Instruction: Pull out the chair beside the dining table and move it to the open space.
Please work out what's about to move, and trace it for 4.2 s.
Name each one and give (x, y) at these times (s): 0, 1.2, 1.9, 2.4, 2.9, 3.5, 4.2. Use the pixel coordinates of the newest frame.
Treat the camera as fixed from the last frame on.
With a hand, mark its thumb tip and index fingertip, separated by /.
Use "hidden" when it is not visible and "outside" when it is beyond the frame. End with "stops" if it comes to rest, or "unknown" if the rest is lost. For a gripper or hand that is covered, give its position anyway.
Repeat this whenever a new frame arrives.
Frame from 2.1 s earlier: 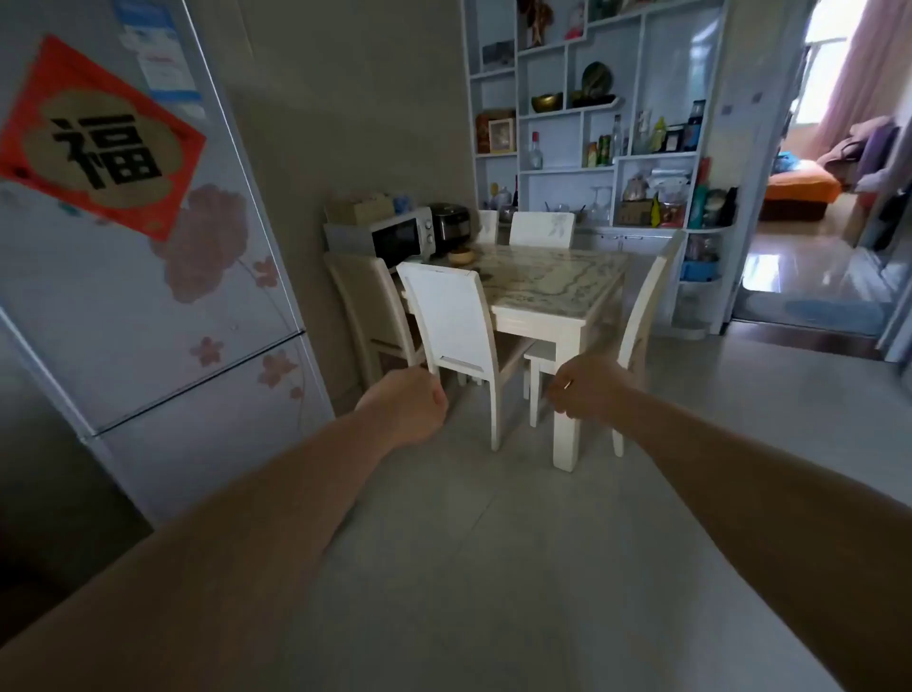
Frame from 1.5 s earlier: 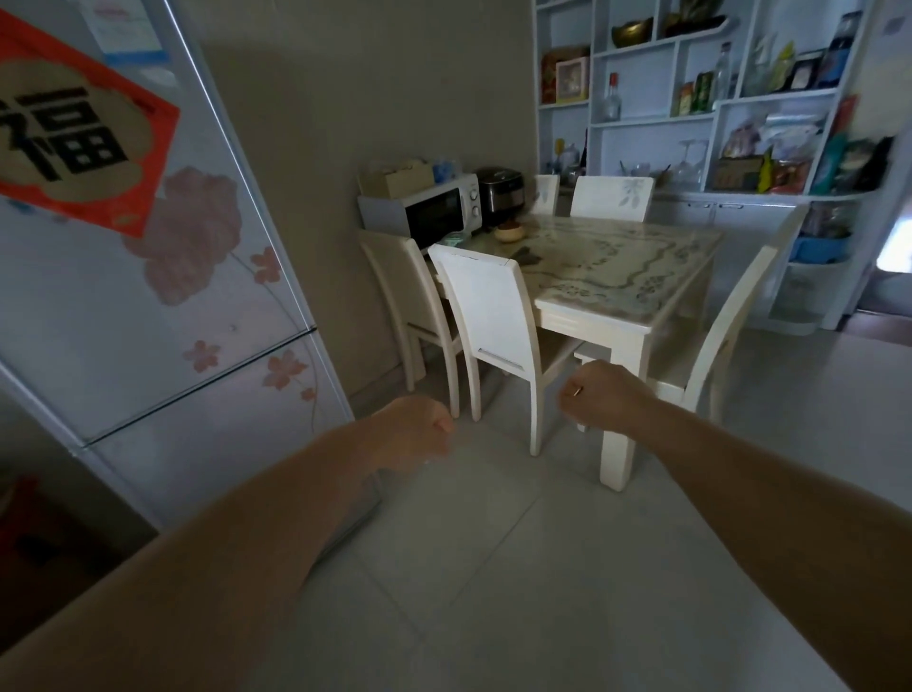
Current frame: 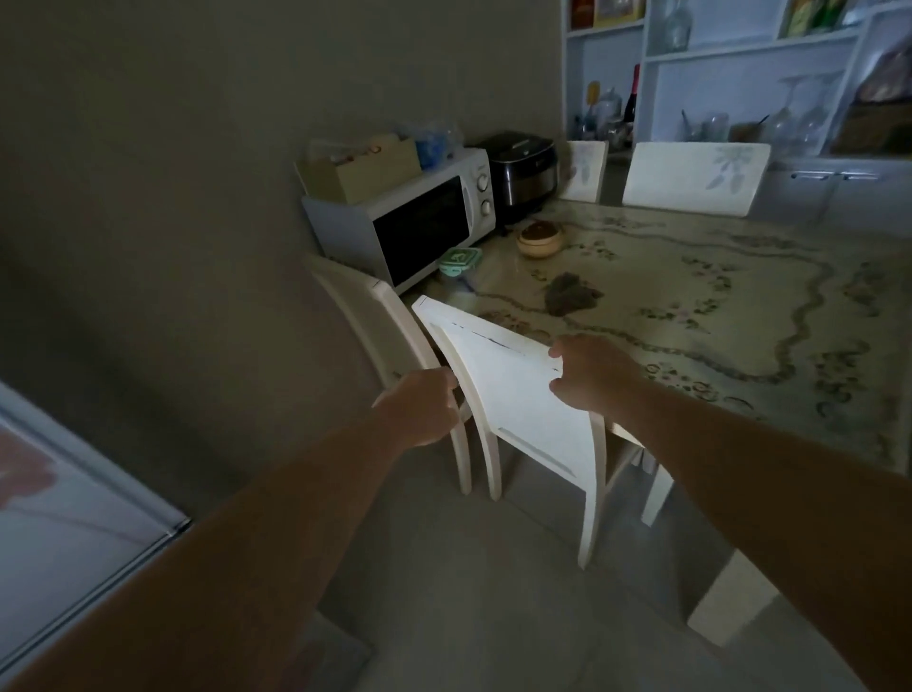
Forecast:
white wooden dining chair: (524, 414) (536, 415) (504, 432) (497, 460) (496, 474) (495, 502) (504, 541)
left hand: (454, 410)/(454, 381) (473, 337)/(482, 333) (427, 381)/(455, 376) (387, 426)/(419, 412) (368, 472)/(376, 465) (358, 533)/(383, 512) outside/(388, 659)
right hand: (558, 374)/(554, 350) (549, 367)/(551, 341) (503, 426)/(499, 399) (465, 487)/(464, 454) (442, 542)/(451, 492) (454, 615)/(458, 547) outside/(491, 656)

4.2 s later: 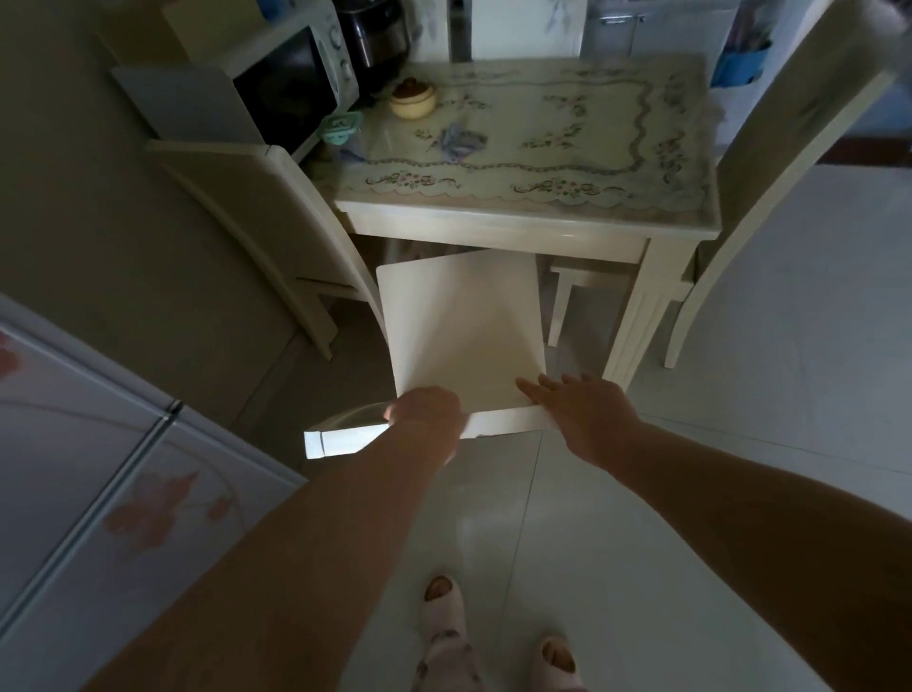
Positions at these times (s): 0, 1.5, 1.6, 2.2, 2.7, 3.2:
white wooden dining chair: (467, 357) (471, 542) (479, 561) outside outside outside
left hand: (432, 435)/(434, 412) (405, 662)/(414, 617) (420, 688)/(421, 653) outside outside outside
right hand: (557, 408)/(515, 365) (593, 670)/(543, 587) outside/(556, 609) outside outside outside

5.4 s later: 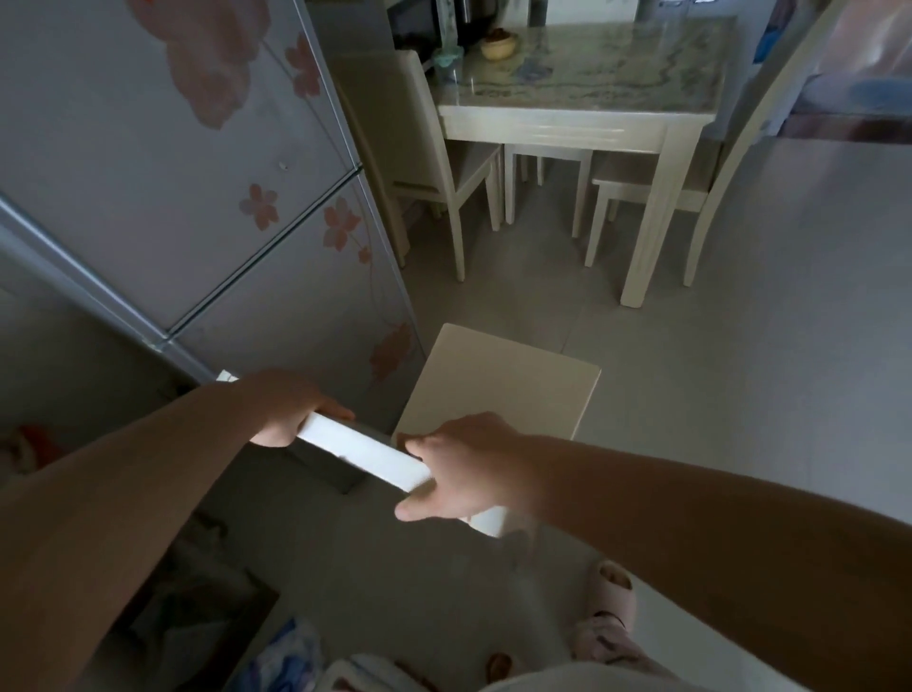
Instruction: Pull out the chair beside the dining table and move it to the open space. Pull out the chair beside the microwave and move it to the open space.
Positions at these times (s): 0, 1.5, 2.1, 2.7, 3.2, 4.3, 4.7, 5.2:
white wooden dining chair: (477, 399) (439, 441) stops
white wooden dining chair: (420, 150) (420, 150) (420, 150) (420, 150) (406, 144) (398, 169) (403, 173) (419, 183)
left hand: (312, 423)/(356, 409) (618, 179)/(615, 169) (533, 100)/(529, 97) (454, 63)/(442, 59) (383, 60)/(371, 42) (352, 60)/(362, 64) (356, 65)/(364, 69) (373, 74)/(382, 80)
right hand: (395, 500)/(424, 463) (697, 159)/(703, 177) (590, 77)/(604, 85) (500, 34)/(499, 42) (423, 36)/(421, 33) (392, 66)/(386, 57) (400, 69)/(392, 61) (424, 71)/(411, 66)

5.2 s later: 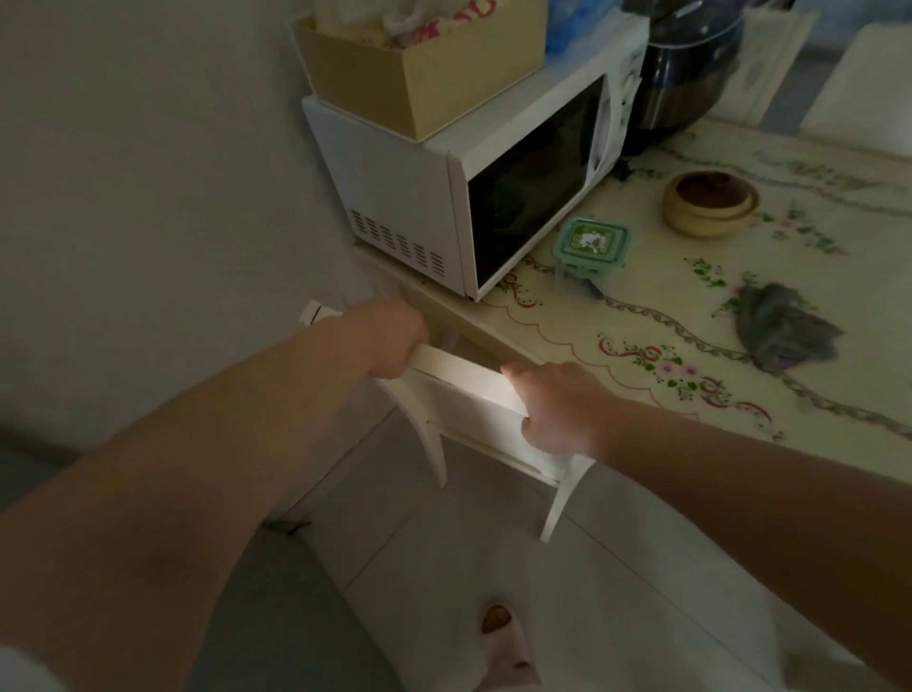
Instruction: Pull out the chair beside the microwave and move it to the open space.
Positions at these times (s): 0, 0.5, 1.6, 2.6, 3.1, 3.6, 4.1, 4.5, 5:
white wooden dining chair: (477, 414) (456, 426) (499, 499) (544, 655) outside outside outside outside outside
left hand: (394, 355)/(419, 349) (374, 420)/(408, 404) outside outside outside unknown
right hand: (522, 405)/(492, 363) (499, 479)/(465, 416) outside outside outside unknown

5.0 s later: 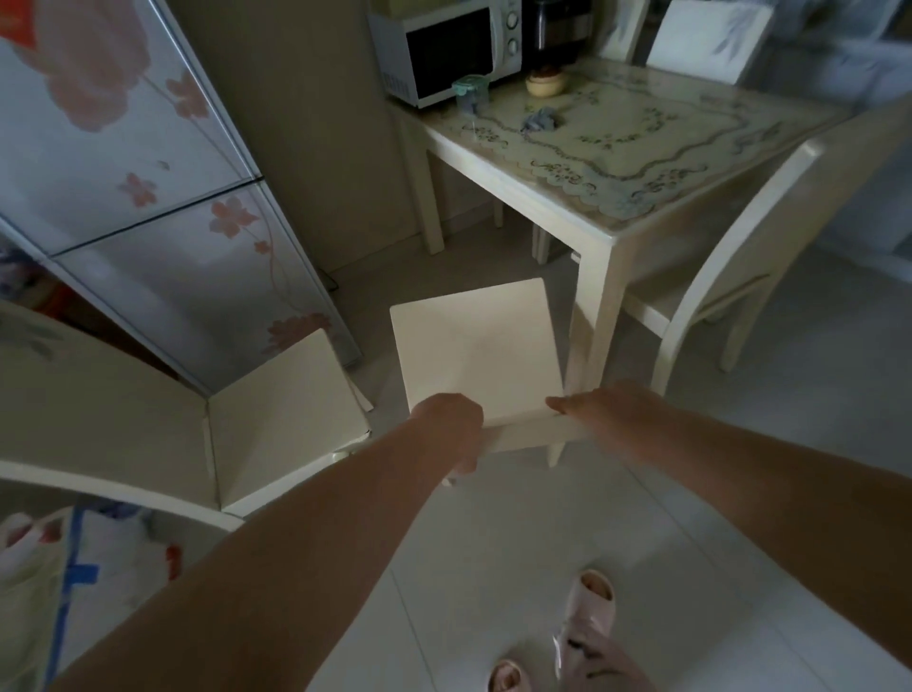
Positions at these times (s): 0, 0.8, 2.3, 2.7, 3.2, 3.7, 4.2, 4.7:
white wooden dining chair: (482, 374) (494, 432) (482, 397) (472, 379) (370, 452) (212, 635) outside outside
left hand: (453, 452)/(456, 436) (397, 398)/(411, 398) (404, 389)/(434, 356) (394, 383)/(438, 365) (293, 432)/(351, 425) (140, 569)/(204, 563) outside/(34, 600) outside
right hand: (589, 425)/(537, 386) (533, 437)/(503, 400) (497, 403)/(506, 368) (498, 403)/(495, 349) (377, 500)/(394, 431) outside/(201, 618) outside outside

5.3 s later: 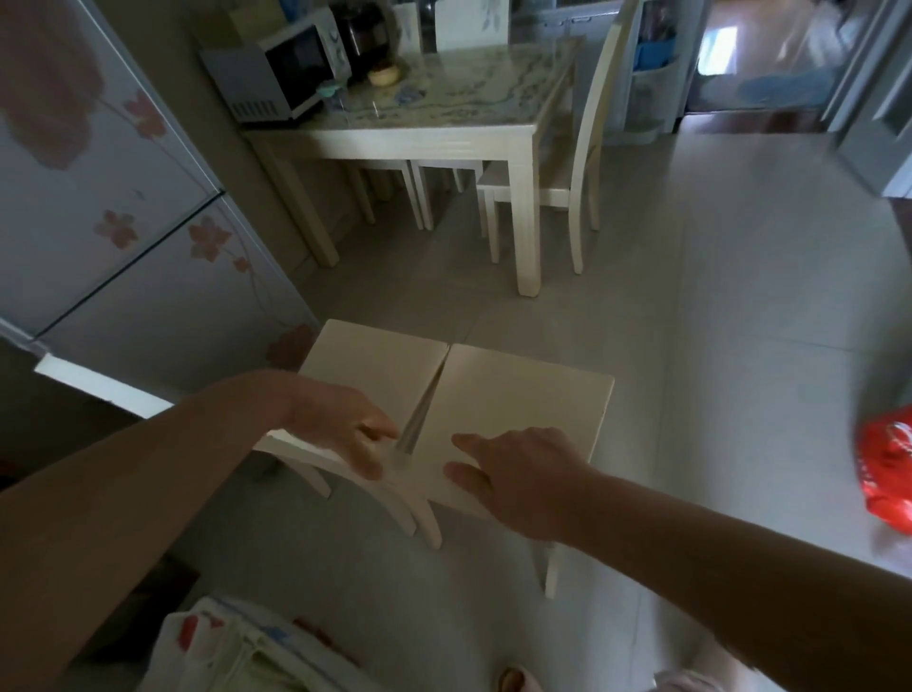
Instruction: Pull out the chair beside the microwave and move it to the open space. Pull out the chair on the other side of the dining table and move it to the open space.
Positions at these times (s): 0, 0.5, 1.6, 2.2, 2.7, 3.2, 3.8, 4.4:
white wooden dining chair: (477, 428) (462, 477) stops
white wooden dining chair: (570, 164) (570, 164) (570, 164) (570, 164) (570, 164) (550, 170) (564, 173) (594, 181)
left hand: (379, 480)/(397, 447) (670, 321)/(661, 308) (741, 74)/(734, 74) (698, 17)/(680, 7) (631, 21)/(610, 7) (626, 27)/(613, 32) (664, 30)/(650, 35) (729, 58)/(708, 61)
right hand: (442, 461)/(447, 429) (749, 305)/(734, 288) (794, 60)/(780, 62) (751, 0)/(750, 9) (670, 0)/(658, 2) (635, 10)/(623, 7) (667, 16)/(649, 25) (737, 31)/(715, 36)

